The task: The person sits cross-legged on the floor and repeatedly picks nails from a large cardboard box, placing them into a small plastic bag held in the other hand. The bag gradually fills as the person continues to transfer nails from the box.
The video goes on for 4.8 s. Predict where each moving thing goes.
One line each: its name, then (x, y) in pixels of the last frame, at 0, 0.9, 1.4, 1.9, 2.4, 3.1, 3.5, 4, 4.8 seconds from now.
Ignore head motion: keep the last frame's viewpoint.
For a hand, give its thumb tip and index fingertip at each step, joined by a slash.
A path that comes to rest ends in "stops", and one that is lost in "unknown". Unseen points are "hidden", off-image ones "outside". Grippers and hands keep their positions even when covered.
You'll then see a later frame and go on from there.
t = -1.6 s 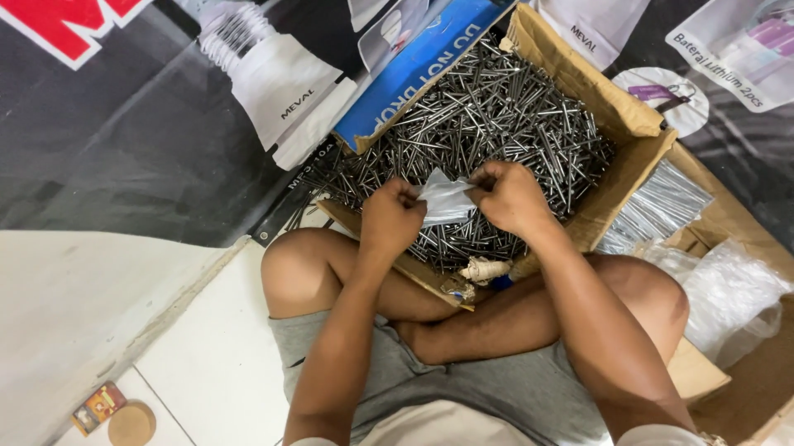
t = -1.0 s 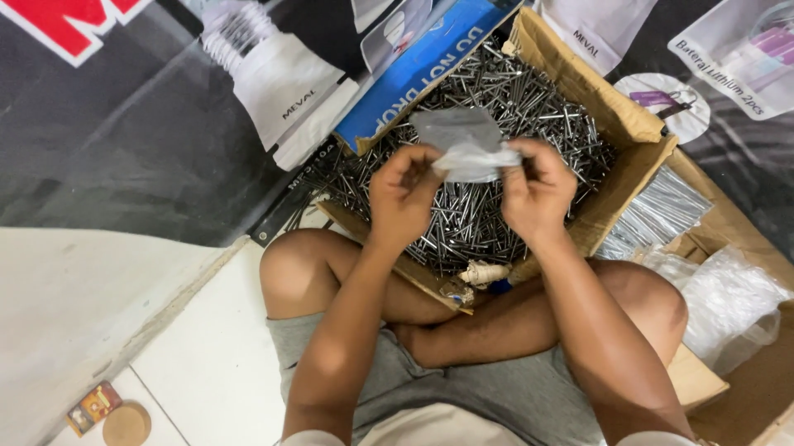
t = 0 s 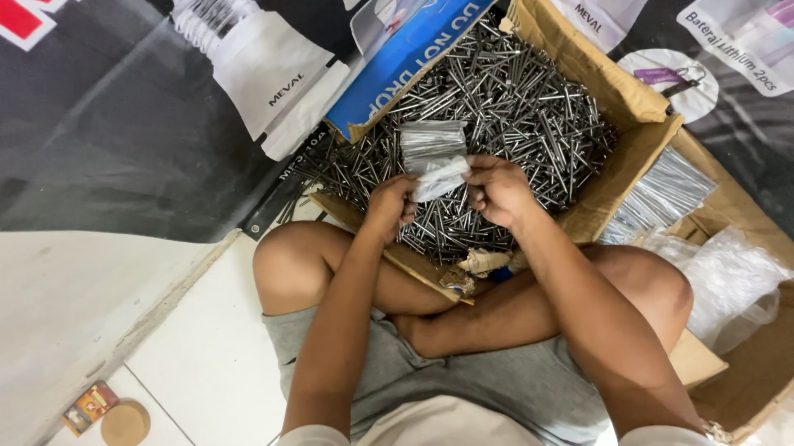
small clear plastic bag of nails: (435, 159) (435, 160) (434, 160) (448, 187) (446, 209) (451, 210) (450, 198) stops
left hand: (415, 183)/(419, 177) (418, 171)/(418, 177) (417, 184)/(413, 178) (425, 197)/(424, 188) (428, 214)/(426, 199) (426, 229)/(431, 221) (428, 214)/(434, 211) (429, 207)/(433, 205) (424, 213)/(436, 207)
right hand: (464, 175)/(461, 160) (456, 166)/(450, 170) (442, 194)/(451, 166) (471, 190)/(472, 174) (470, 210)/(470, 196) (478, 202)/(478, 197) (482, 188)/(480, 179) (477, 197)/(473, 175) (476, 186)/(480, 173)

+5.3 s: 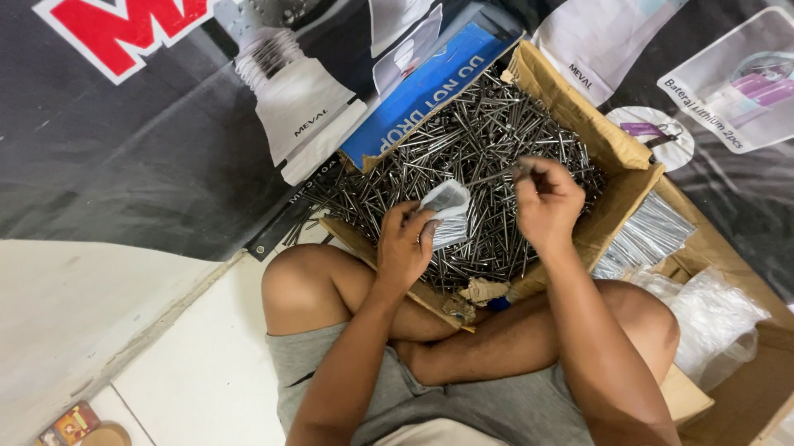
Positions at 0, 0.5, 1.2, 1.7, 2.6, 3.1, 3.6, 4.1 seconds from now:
pinch of steel nails: (496, 176) (452, 200) (444, 208) (450, 209) hidden hidden hidden hidden
right hand: (520, 172)/(519, 162) (459, 206)/(453, 192) (453, 210)/(453, 198) (468, 212)/(463, 201) (481, 196)/(482, 185) (475, 214)/(470, 197) (495, 182)/(493, 172) (480, 222)/(481, 209)

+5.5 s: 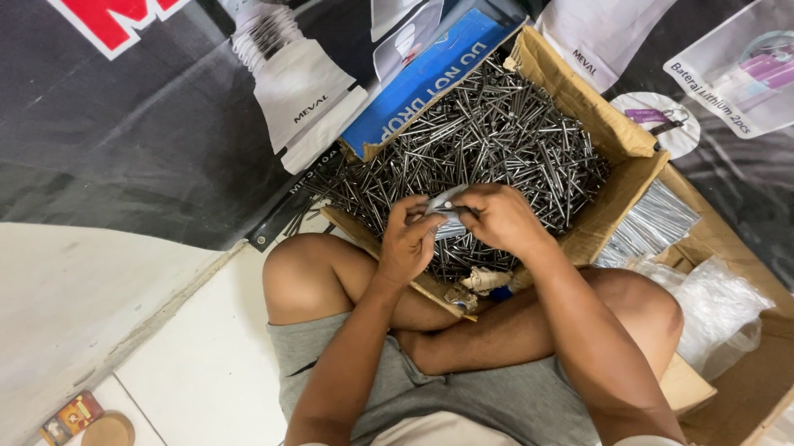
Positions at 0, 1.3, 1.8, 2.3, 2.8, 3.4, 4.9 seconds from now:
small clear plastic bag of nails: (447, 213) (445, 221) (440, 221) (440, 228) (446, 222) (443, 211) (458, 205)
left hand: (431, 221)/(444, 218) (437, 207)/(426, 208) (425, 222)/(428, 214) (431, 238)/(432, 227) (429, 233)/(422, 224) (422, 209)/(412, 191) (435, 224)/(451, 216)
right hand: (457, 216)/(450, 211) (452, 225)/(448, 225) (453, 231)/(451, 225) (454, 236)/(452, 232) (465, 222)/(459, 214) (464, 207)/(456, 199) (484, 210)/(479, 189)

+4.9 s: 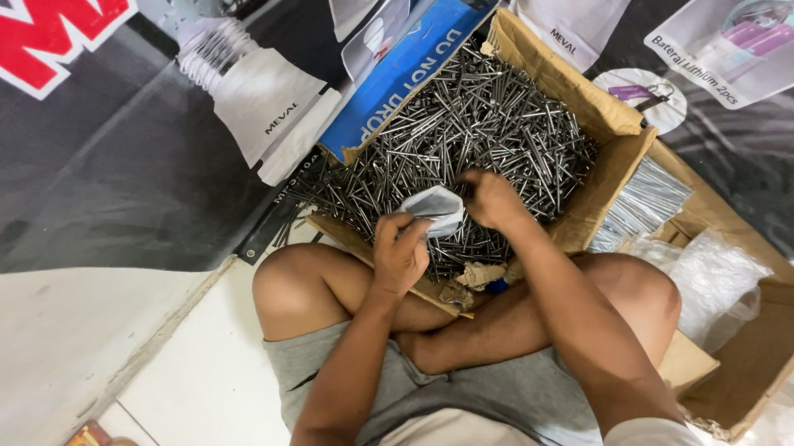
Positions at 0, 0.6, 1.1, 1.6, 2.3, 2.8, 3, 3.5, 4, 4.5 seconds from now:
small clear plastic bag of nails: (435, 211) (438, 229) (439, 225) (457, 188) (444, 216) (441, 220) (453, 222) (445, 223) (443, 225) (443, 216)
pinch of steel nails: hidden hidden hidden hidden hidden (482, 170) (481, 174) (446, 218) (438, 220) hidden
left hand: (414, 232)/(430, 222) (418, 247)/(430, 238) (419, 240)/(433, 228) (436, 206)/(448, 202) (421, 234)/(436, 227) (427, 225)/(433, 219) (433, 230)/(447, 223) (431, 232)/(444, 228) (437, 230)/(447, 228) (428, 214)/(411, 200)
right hand: (465, 210)/(459, 188) (449, 202)/(444, 192) (469, 171)/(463, 168) (508, 142)/(504, 140) (483, 193)/(471, 184) (480, 172)/(498, 114) (484, 173)/(510, 118) (459, 210)/(444, 187) (453, 220)/(439, 217) (462, 215)/(455, 204)

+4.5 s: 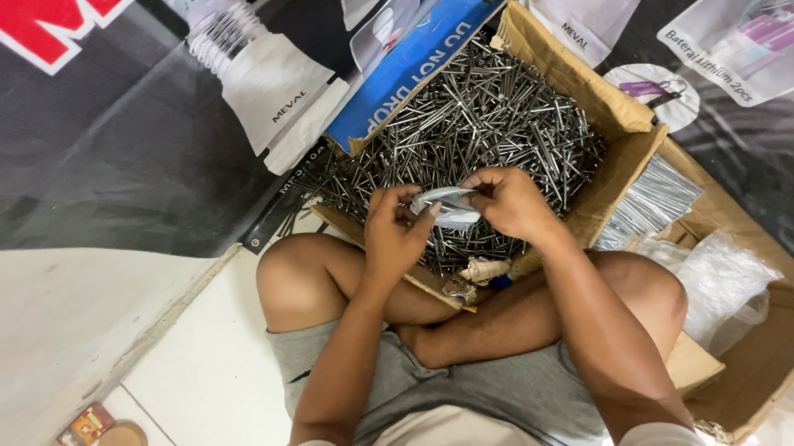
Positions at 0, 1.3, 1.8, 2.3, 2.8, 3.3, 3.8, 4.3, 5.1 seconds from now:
small clear plastic bag of nails: (448, 208) (448, 201) (446, 197) (442, 200) (446, 202) (446, 203) (437, 204) (429, 208) (447, 204)
pinch of steel nails: hidden hidden hidden hidden hidden (486, 149) (442, 201) hidden hidden
left hand: (432, 206)/(416, 191) (434, 217)/(441, 204) (422, 217)/(438, 206) (423, 222)/(439, 217) (433, 238)/(439, 220) (426, 230)/(437, 217) (424, 228)/(436, 219) (426, 229)/(442, 222) (431, 219)/(435, 213)
right hand: (467, 208)/(460, 197) (465, 201)/(464, 189) (492, 164)/(491, 157) (469, 189)/(470, 173) (459, 185)/(473, 177) (482, 158)/(482, 147) (456, 203)/(453, 193) (448, 215)/(448, 209) (483, 186)/(479, 169)

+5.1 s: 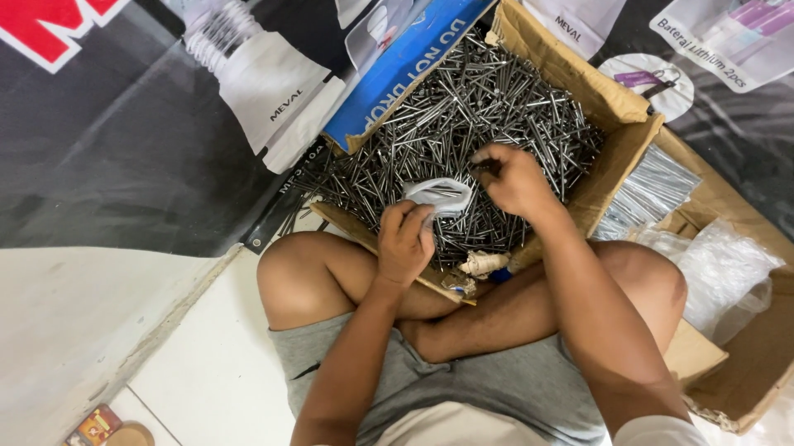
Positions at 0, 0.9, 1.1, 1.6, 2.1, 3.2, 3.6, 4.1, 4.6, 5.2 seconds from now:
pinch of steel nails: hidden hidden hidden hidden (490, 158) (500, 157) (444, 185) (433, 187) (432, 188) hidden
right hand: (476, 180)/(472, 163) (466, 183)/(457, 149) (464, 185)/(463, 131) (470, 172)/(469, 159) (490, 175)/(486, 159) (512, 160)/(524, 141) (459, 194)/(461, 180) (443, 195)/(446, 186) (448, 193)/(448, 178) (458, 197)/(457, 186)

